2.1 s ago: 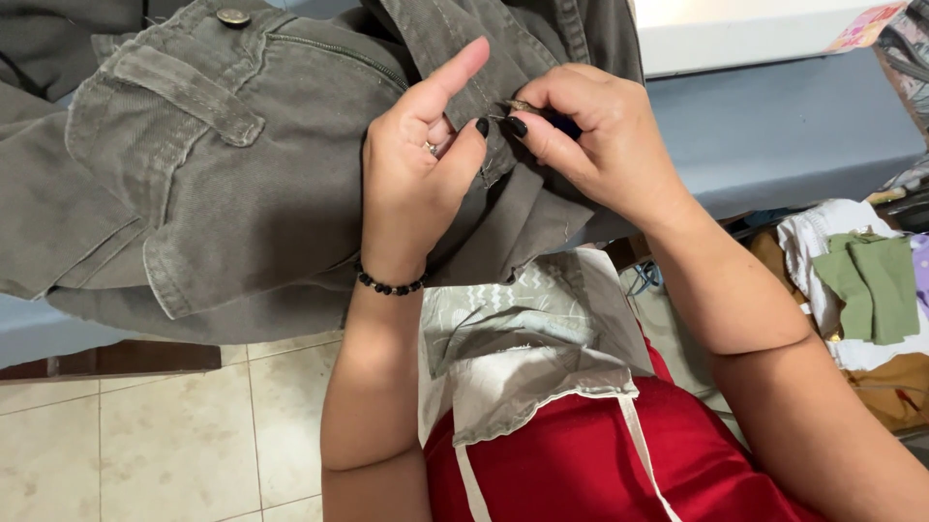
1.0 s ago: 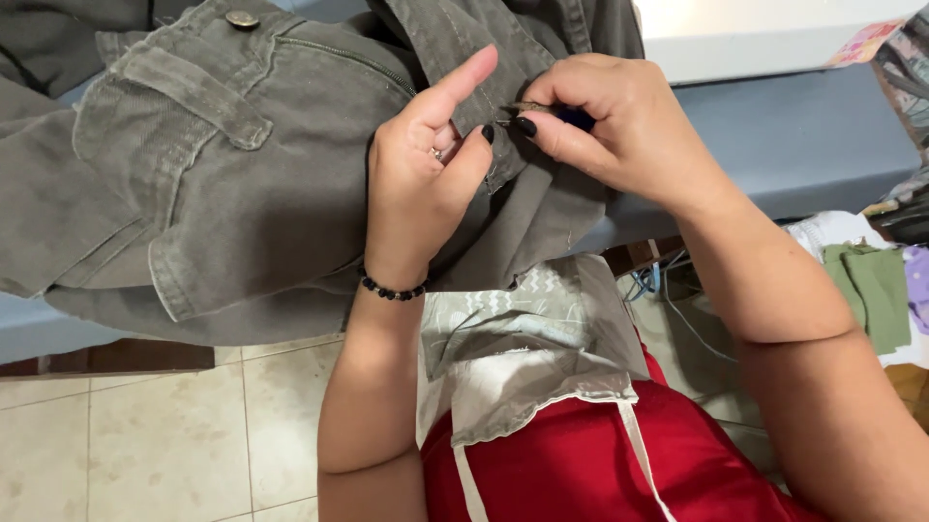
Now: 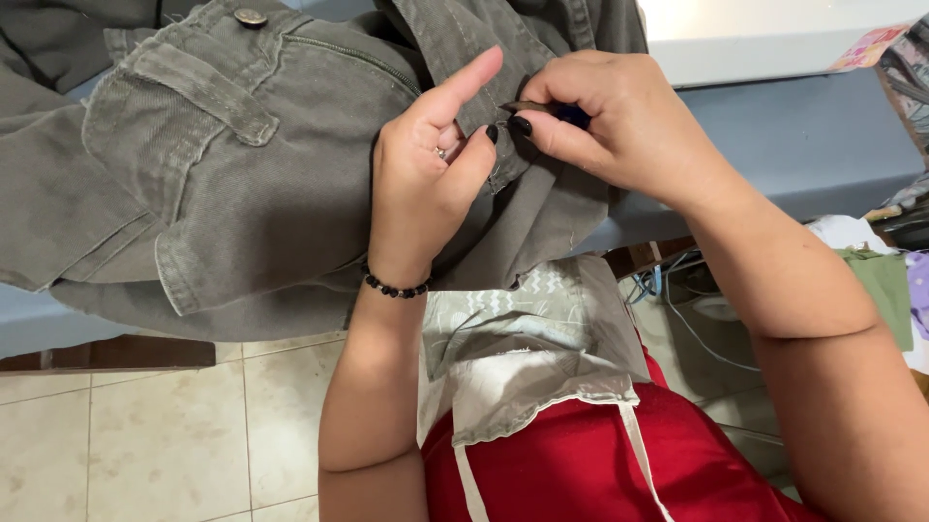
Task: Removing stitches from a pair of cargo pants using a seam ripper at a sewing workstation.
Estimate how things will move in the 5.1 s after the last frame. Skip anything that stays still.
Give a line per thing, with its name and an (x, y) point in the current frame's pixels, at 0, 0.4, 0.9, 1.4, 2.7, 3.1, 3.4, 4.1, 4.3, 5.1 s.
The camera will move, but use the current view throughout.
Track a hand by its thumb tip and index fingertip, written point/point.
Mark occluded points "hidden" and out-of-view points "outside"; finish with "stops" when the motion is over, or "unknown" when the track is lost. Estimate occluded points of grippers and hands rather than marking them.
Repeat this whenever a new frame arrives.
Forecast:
blue-handled thread snips: (552, 112) (554, 115) (554, 115) (558, 116) (564, 95) (566, 114) (565, 122) stops
right hand: (523, 117)/(540, 123) (521, 118)/(536, 123) (523, 117)/(536, 121) (528, 118)/(538, 120) (530, 83)/(540, 90) (535, 112)/(545, 122) (535, 122)/(548, 129) (529, 124)/(544, 129) stops

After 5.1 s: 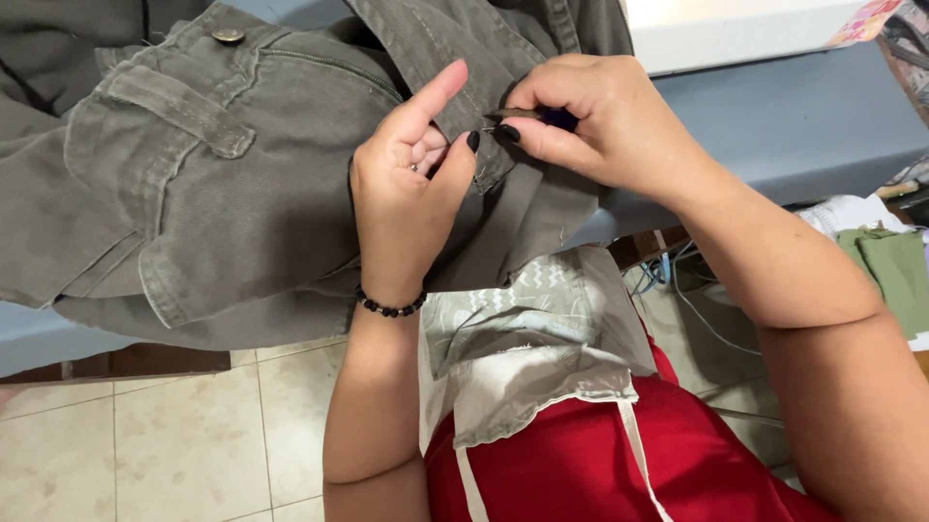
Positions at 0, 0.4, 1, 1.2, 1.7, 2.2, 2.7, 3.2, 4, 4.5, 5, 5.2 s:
olive-gray cargo pants: (302, 158) (301, 156) (301, 158) (301, 157) (302, 158) (303, 158) (301, 158) (301, 156) (303, 161) (309, 162) (327, 157) (328, 158)
blue-handled thread snips: (537, 116) (533, 115) (536, 116) (536, 115) (534, 117) (536, 119) (534, 122) (547, 92) (561, 53) (542, 93) (555, 100) (558, 102)
left hand: (462, 143)/(460, 66) (466, 143)/(462, 66) (464, 142)/(461, 67) (463, 143)/(462, 66) (460, 147)/(460, 67) (460, 145)/(461, 69) (461, 146)/(458, 71) (459, 143)/(454, 65) (452, 142)/(453, 65) (469, 137)/(466, 67) (470, 146)/(472, 61) (482, 123)/(473, 59)
right hand: (505, 121)/(524, 129) (504, 121)/(522, 127) (509, 124)/(521, 127) (508, 123)/(521, 125) (502, 123)/(515, 124) (504, 124)/(513, 125) (503, 125)/(509, 124) (517, 98)/(526, 106) (527, 47)/(532, 50) (528, 102)/(527, 102) (537, 105)/(539, 104) (541, 108)/(540, 108)

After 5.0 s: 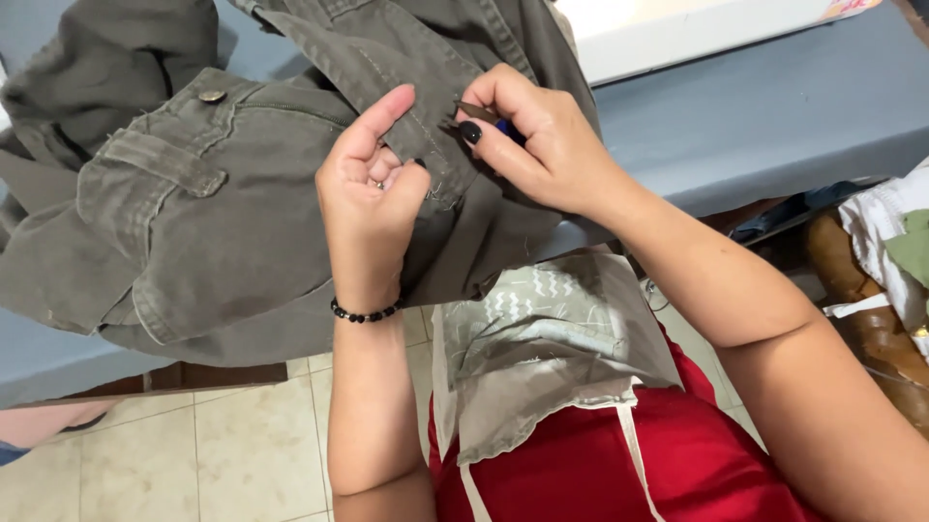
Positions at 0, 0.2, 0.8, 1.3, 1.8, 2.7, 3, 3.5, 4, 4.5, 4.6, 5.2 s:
blue-handled thread snips: (489, 119) (493, 121) (492, 123) (490, 123) (489, 114) (478, 118) (453, 125) (493, 107) (451, 132) (473, 122) (472, 126) (471, 136)
left hand: (415, 169)/(411, 93) (424, 147)/(411, 91) (415, 161)/(410, 92) (414, 161)/(410, 89) (408, 169)/(402, 82) (405, 165)/(395, 81) (405, 164)/(394, 83) (409, 158)/(397, 82) (414, 154)/(397, 87) (414, 155)/(398, 84) (414, 160)/(399, 84) (405, 169)/(398, 83)
right hand: (472, 125)/(476, 124) (475, 128)/(477, 127) (473, 131)/(476, 129) (471, 132)/(473, 128) (439, 134)/(444, 123) (436, 135)/(437, 107) (432, 140)/(429, 116) (449, 137)/(451, 101) (442, 142)/(433, 122) (477, 134)/(474, 127) (465, 135)/(465, 132) (450, 142)/(460, 145)

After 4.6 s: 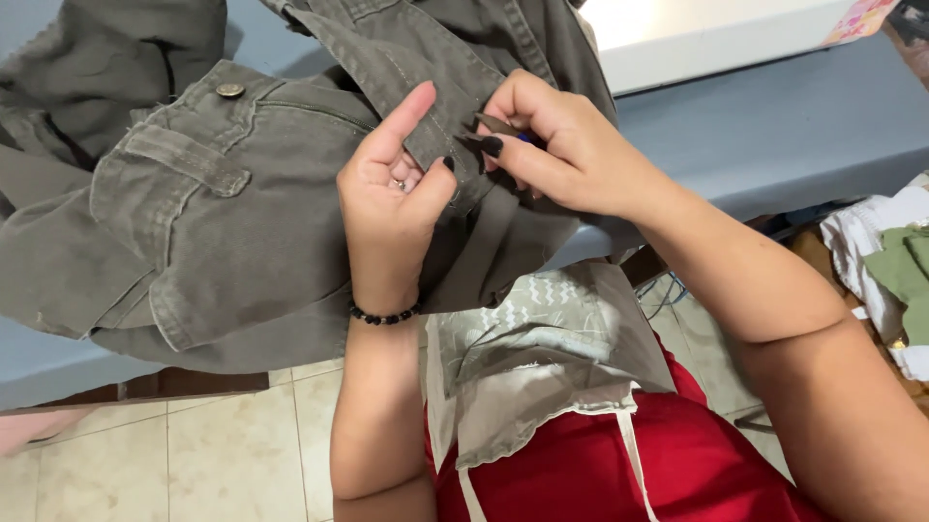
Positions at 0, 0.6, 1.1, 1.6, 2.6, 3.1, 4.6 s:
olive-gray cargo pants: (298, 196) (301, 194) (305, 193) (341, 197) (354, 201) stops
blue-handled thread snips: (505, 132) (504, 142) (530, 113) (626, 159) (821, 250) (548, 134) (523, 190)
left hand: (443, 165)/(430, 87) (432, 173)/(429, 86) (457, 156)/(418, 84) (483, 211)/(497, 218) (510, 205)/(515, 224) (504, 211)/(520, 208) (512, 217)/(519, 208)
right hand: (498, 141)/(497, 138) (483, 147)/(491, 151) (461, 137)/(480, 95) unknown

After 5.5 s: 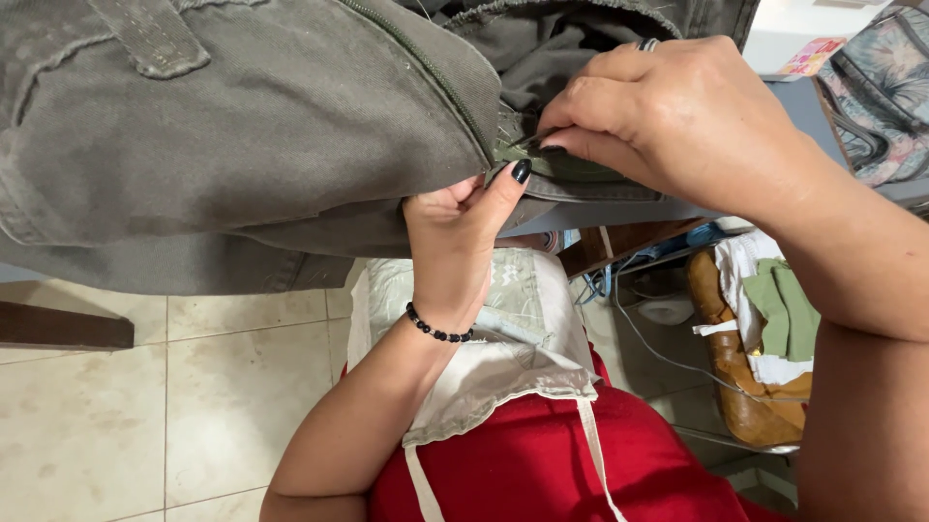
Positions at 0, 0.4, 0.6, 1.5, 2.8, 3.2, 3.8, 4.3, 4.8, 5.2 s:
blue-handled thread snips: (534, 138) (532, 138) (532, 141) (538, 137) (575, 124) (573, 109) (560, 132) (548, 127) stops
left hand: (522, 167)/(524, 144) (522, 169)/(527, 154) (521, 169)/(526, 155) (520, 169)/(521, 195) (514, 163)/(510, 202) (513, 166)/(505, 205) (515, 169)/(522, 196) (517, 167)/(524, 182) (519, 165)/(525, 169) (518, 165)/(522, 174)
right hand: (551, 132)/(553, 121) (543, 125)/(552, 121) (544, 122)/(551, 121) (542, 138)/(543, 127) (515, 122)/(512, 120) (534, 68)/(527, 91) (576, 134)/(563, 119) (551, 128)/(560, 108) stops

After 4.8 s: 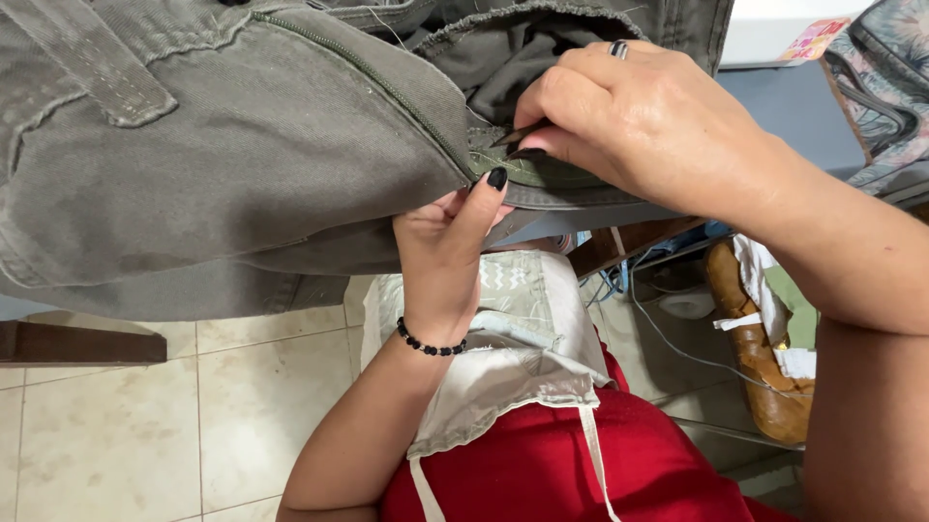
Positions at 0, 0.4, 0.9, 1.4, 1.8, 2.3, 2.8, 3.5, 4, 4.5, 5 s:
olive-gray cargo pants: (315, 141) (316, 140) (315, 141) (316, 139) (317, 141) (314, 141) (314, 142) (317, 139) (315, 141) (312, 143) (255, 101)
blue-handled thread snips: (524, 135) (523, 134) (523, 134) (521, 135) (522, 135) (522, 139) (591, 130) (632, 139) (541, 152) (613, 121) (578, 103)
left hand: (498, 175)/(506, 178) (498, 175)/(504, 183) (499, 174)/(506, 180) (499, 176)/(505, 184) (500, 175)/(504, 177) (496, 173)/(499, 180) (502, 183)/(508, 194) (499, 180)/(501, 214) (497, 176)/(503, 184) (497, 180)/(497, 193) (446, 107)/(448, 127)
right hand: (529, 131)/(536, 113) (533, 132)/(532, 117) (531, 126)/(535, 116) (530, 127)/(535, 117) (528, 126)/(536, 113) (525, 138)/(528, 125) (535, 173)/(533, 122) (597, 156)/(586, 150) (523, 148)/(512, 137) (635, 122)/(575, 128) (550, 108)/(523, 87)

